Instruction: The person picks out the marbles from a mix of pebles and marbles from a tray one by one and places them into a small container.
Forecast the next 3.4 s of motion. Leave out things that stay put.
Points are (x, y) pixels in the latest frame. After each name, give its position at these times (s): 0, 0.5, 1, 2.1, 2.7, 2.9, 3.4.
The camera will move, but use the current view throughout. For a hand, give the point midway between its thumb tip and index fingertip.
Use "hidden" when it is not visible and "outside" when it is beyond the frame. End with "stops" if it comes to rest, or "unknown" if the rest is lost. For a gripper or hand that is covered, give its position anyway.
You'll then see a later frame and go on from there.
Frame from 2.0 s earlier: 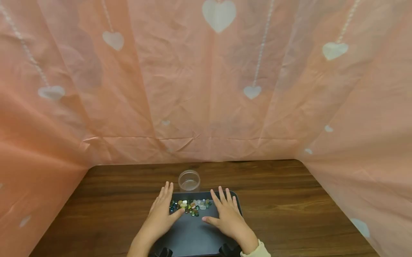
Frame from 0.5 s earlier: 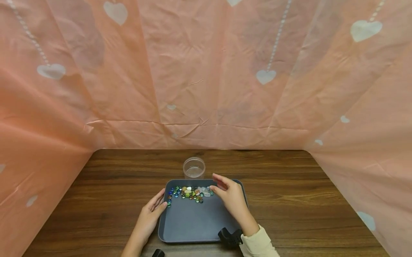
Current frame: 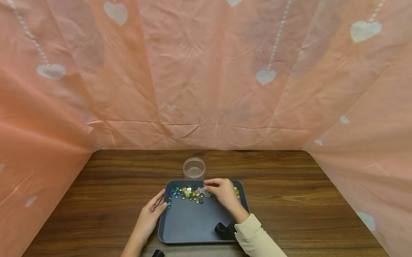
clear glass marble: (202, 195) (202, 195) (202, 195) (201, 195) (202, 183) (202, 176) (201, 165)
right hand: (208, 185) (205, 193) (204, 193) (204, 194) (207, 181) (209, 174) (207, 163)

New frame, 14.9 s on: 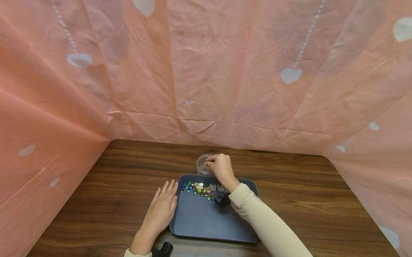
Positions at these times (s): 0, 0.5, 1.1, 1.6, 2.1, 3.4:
yellowish glass marble: (209, 198) (209, 198) (209, 198) (209, 198) (208, 197) (215, 165)
right hand: (209, 162) (211, 172) (210, 187) (211, 195) (210, 198) (221, 164)

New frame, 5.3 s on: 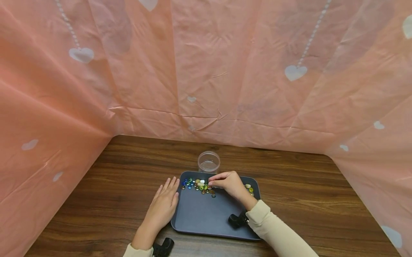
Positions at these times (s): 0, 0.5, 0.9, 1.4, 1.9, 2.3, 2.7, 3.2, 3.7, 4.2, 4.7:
dark green glass marble: (207, 191) (207, 191) (207, 191) (207, 191) (207, 190) (209, 177) (214, 166) (212, 156) (208, 161) (209, 161) hidden
right hand: (213, 182) (210, 188) (209, 190) (211, 191) (210, 190) (214, 177) (219, 165) (217, 157) (212, 161) (213, 161) (216, 165)

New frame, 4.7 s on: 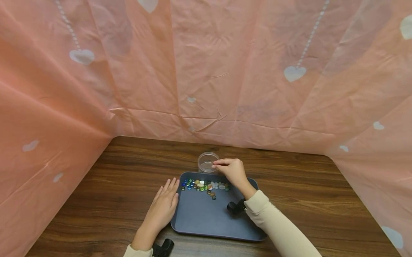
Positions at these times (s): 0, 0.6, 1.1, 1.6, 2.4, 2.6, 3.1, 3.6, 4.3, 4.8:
amber glass marble: (209, 193) (209, 193) (209, 193) (208, 191) (210, 180) (213, 177) (215, 165) (212, 158) (207, 162) hidden
right hand: (216, 165) (214, 181) (211, 189) (210, 191) (215, 178) (218, 173) (222, 162) (218, 157) (211, 161) (212, 161)

